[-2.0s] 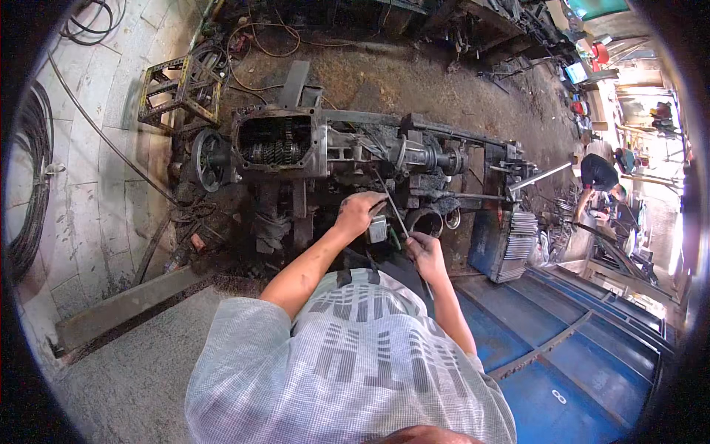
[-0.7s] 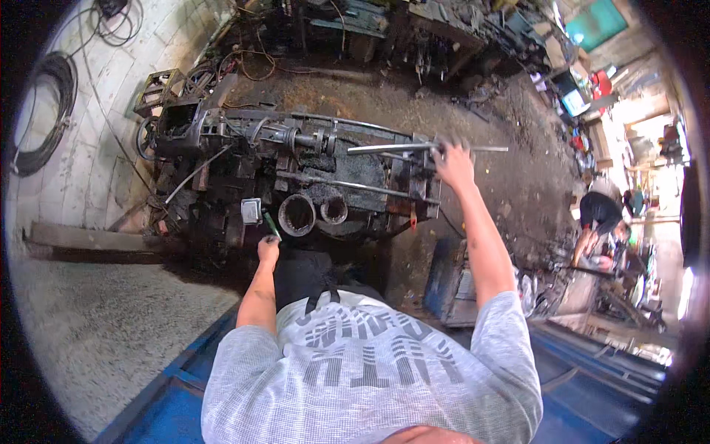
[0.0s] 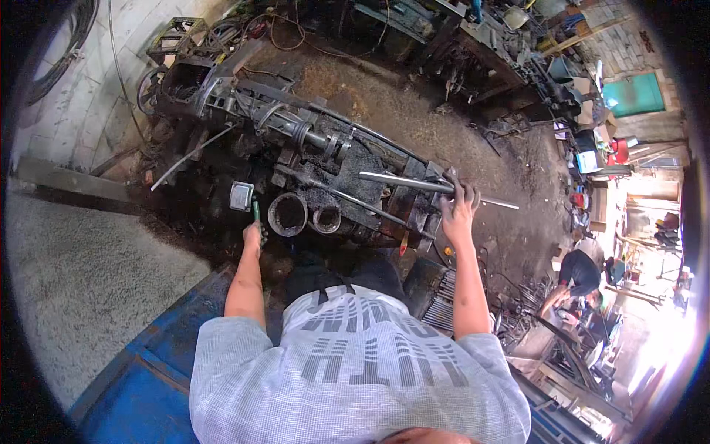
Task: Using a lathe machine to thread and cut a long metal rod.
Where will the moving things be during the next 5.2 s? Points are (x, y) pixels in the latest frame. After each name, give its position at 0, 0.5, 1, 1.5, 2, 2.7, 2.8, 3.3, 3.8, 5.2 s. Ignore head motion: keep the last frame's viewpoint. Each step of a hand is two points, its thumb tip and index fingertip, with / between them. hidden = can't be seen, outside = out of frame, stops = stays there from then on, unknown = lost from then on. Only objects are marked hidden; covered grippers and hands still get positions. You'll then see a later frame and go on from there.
sliding vise carriage with long T-handle: (435, 198) (436, 203) (438, 190) (439, 182) (426, 173) (413, 164) (411, 164) (405, 161) stops
green-handled lever: (256, 213) (255, 206) (261, 200) (269, 194) (277, 186) (277, 186) (277, 186) (277, 186) hidden hidden
left hand: (259, 218)/(263, 223) (265, 205)/(254, 205) (292, 104)/(293, 103) (298, 105)/(300, 106) (305, 105)/(305, 108) (305, 105)/(303, 108) (306, 104)/(304, 107) (305, 103)/(303, 107) (307, 102)/(304, 107) (304, 106)/(298, 109)
right hand: (445, 200)/(455, 181) (453, 203)/(452, 194) (448, 187)/(436, 186) (447, 187)/(433, 188) (435, 181)/(421, 182) (418, 173)/(406, 174) (417, 173)/(405, 174) (414, 171)/(400, 171) stops

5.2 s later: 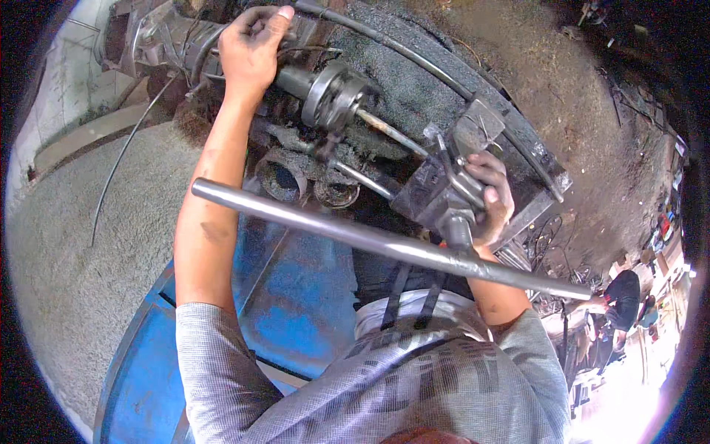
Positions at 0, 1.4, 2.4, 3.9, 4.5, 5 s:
sliding vise carriage with long T-handle: (451, 215) (435, 229) stops
small brush with red and wooden handle: hidden (455, 235) (383, 165) (366, 192) (366, 187) (434, 223)
left hand: (281, 11)/(281, 13) (253, 169)/(244, 157) (258, 194)/(243, 176) (266, 184)/(242, 165) (267, 183)/(250, 162) (273, 187)/(255, 167)
right hand: (491, 191)/(467, 169) (445, 233)/(455, 230) (392, 166)/(398, 147) (373, 182)/(381, 177) (379, 189)/(386, 183) (435, 227)/(437, 218)

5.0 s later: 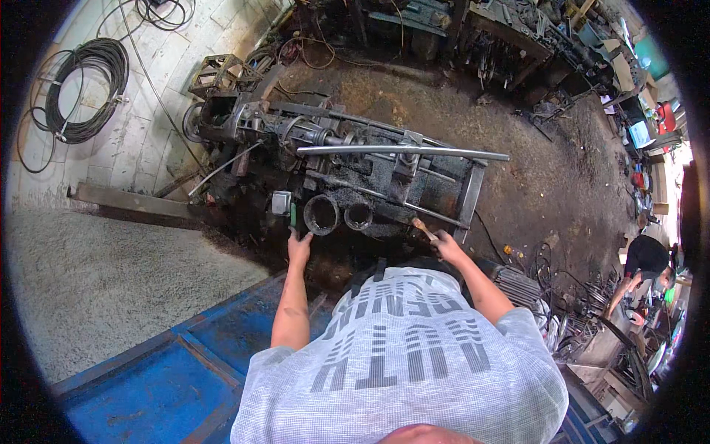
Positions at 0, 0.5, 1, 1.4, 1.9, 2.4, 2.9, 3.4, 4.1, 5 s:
small brush with red and wooden handle: (427, 232) (437, 221) (378, 175) (380, 195) (445, 223) stops
right hand: (430, 241)/(430, 239) (433, 233)/(433, 239) (380, 185)/(384, 185) (385, 203)/(387, 203) (443, 234)/(444, 236) (442, 235)/(445, 232) (405, 130)/(411, 118) (401, 132)/(417, 135) stops

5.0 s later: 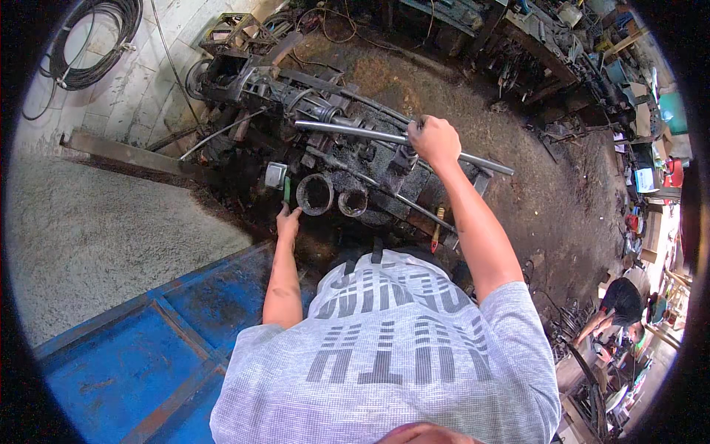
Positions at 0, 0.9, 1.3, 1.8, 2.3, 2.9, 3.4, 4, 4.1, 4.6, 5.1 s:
thin bent metal rod: (221, 131) (221, 131) (221, 131) (221, 131) (221, 131) (221, 131) (221, 131) (221, 131) (221, 131) (221, 131) (216, 118)
sliding vise carriage with long T-handle: (403, 154) (400, 154) (399, 153) (397, 152) (397, 152) (396, 152) (400, 153) (395, 145) (375, 140) (361, 153) (361, 153)
green-handled lever: (286, 189) (285, 190) (285, 190) (285, 190) (285, 191) (286, 189) (296, 199) (291, 196) stops
left hand: (300, 207)/(283, 201) (300, 209)/(283, 204) (299, 210)/(285, 206) (300, 210)/(284, 204) (302, 212)/(284, 203) (301, 217)/(283, 202) (305, 229)/(295, 216) (289, 211)/(283, 208) (287, 207)/(280, 203) (235, 170)/(217, 167) (213, 116)/(213, 106)
right hand: (415, 124)/(424, 129) (411, 123)/(420, 128) (409, 122)/(417, 127) (406, 121)/(415, 127) (406, 121)/(416, 126) (406, 121)/(416, 126) (417, 123)/(428, 129) (397, 116)/(408, 111) (367, 115)/(376, 114) (261, 145)/(260, 147) (246, 105)/(242, 103)

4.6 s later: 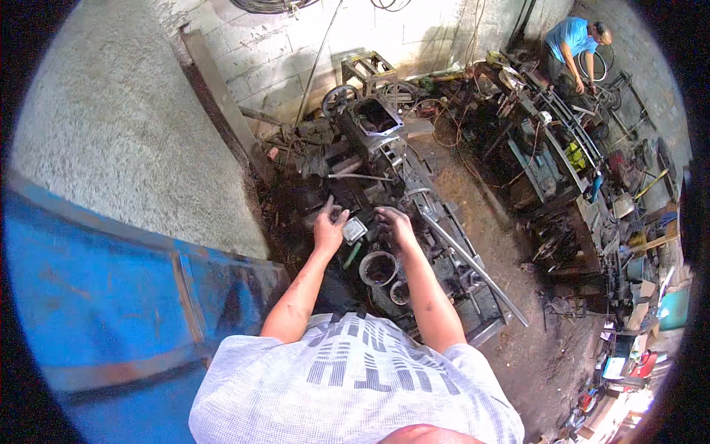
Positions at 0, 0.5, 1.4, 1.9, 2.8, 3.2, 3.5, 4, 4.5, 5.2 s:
thin bent metal rod: (359, 175) (362, 160) (365, 136) (380, 106) (389, 103) (390, 100) (388, 105) (395, 106) (398, 170) (380, 194)
left hand: (347, 212)/(331, 195) (350, 149)/(353, 140) (359, 105)/(366, 94) (361, 108)/(369, 94) (351, 110)/(361, 95) (341, 100)/(346, 88) (349, 94)/(356, 82) (359, 103)/(372, 91) (360, 98)/(368, 92) (382, 194)/(395, 192)
right hand: (383, 210)/(377, 209) (393, 172)/(389, 166) (376, 148)/(374, 146) (388, 133)/(390, 134) (388, 125)/(388, 126) (387, 122)/(386, 125) (381, 127)/(380, 129) (392, 128)/(392, 130) (389, 191)/(390, 198) (389, 200)/(383, 197)

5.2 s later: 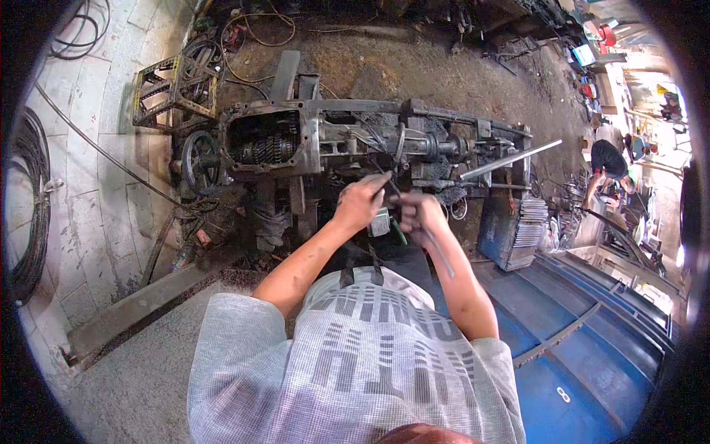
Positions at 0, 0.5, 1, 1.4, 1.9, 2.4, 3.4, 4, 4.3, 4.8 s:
thin bent metal rod: (413, 216) (393, 233) (362, 227) stops
sliding vise carriage with long T-handle: (488, 169) (488, 169) (491, 150) (496, 150) (495, 152) (494, 151) (498, 152) stops
green-handled lever: (399, 232) (399, 232) (399, 232) (397, 232) (397, 234) (413, 236) (407, 235) (412, 234) stops
left hand: (384, 193)/(388, 175) (379, 204)/(380, 185) (389, 240)/(372, 239) (396, 240)/(397, 241) (394, 244)/(384, 241) (405, 241)/(384, 232) (407, 232)/(393, 228) (417, 226)/(403, 221) stops
right hand: (404, 194)/(395, 199) (411, 201)/(404, 202) (503, 130)/(500, 122) (504, 133)/(500, 123) (504, 133)/(499, 129) (503, 132)/(498, 128) (507, 132)/(505, 131) stops

